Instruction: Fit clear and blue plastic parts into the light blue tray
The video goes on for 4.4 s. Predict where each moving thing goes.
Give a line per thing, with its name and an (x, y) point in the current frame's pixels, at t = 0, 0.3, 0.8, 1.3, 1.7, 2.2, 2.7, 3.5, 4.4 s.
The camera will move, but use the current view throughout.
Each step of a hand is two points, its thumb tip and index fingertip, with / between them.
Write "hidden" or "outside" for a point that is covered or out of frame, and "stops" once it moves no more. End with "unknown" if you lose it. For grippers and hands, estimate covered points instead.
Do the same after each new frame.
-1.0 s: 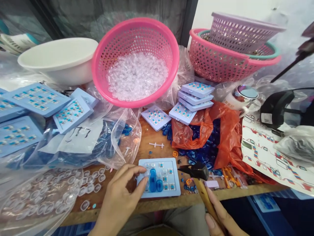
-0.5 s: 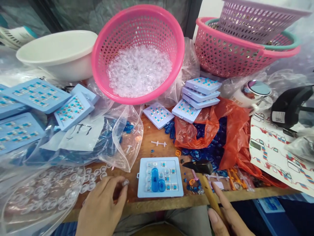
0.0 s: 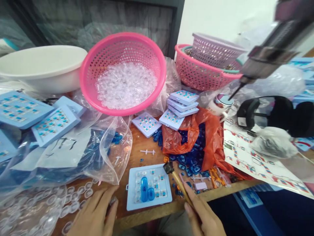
wooden-handled hammer: (180, 186) (171, 175) (166, 176) (175, 182) stops
light blue tray with clear and blue parts: (149, 186) (151, 185) (140, 191) (142, 187) (142, 187) (142, 187) (142, 187) (143, 193) (143, 192)
red plastic bag of blue parts: (195, 141) (195, 141) (195, 141) (198, 136) (204, 134) (196, 131) (205, 138) (191, 139) (191, 139)
thin metal pick tool: hidden hidden hidden hidden hidden hidden (221, 182) (166, 191) (164, 193)
left hand: (111, 202)/(117, 189) (158, 202)/(150, 174) (140, 202)/(138, 176) (205, 163)/(203, 161) (189, 127)/(188, 130) (180, 119)/(180, 121) (184, 139)/(184, 136) (142, 214)/(141, 175) (142, 216)/(142, 177)
right hand: (187, 205)/(184, 184) (183, 195)/(177, 176) (182, 203)/(169, 174) unknown

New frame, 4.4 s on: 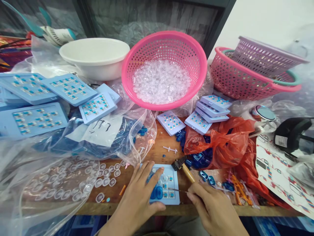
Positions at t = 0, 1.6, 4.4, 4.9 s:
left hand: (158, 206)/(162, 170) (155, 200)/(162, 172) unknown

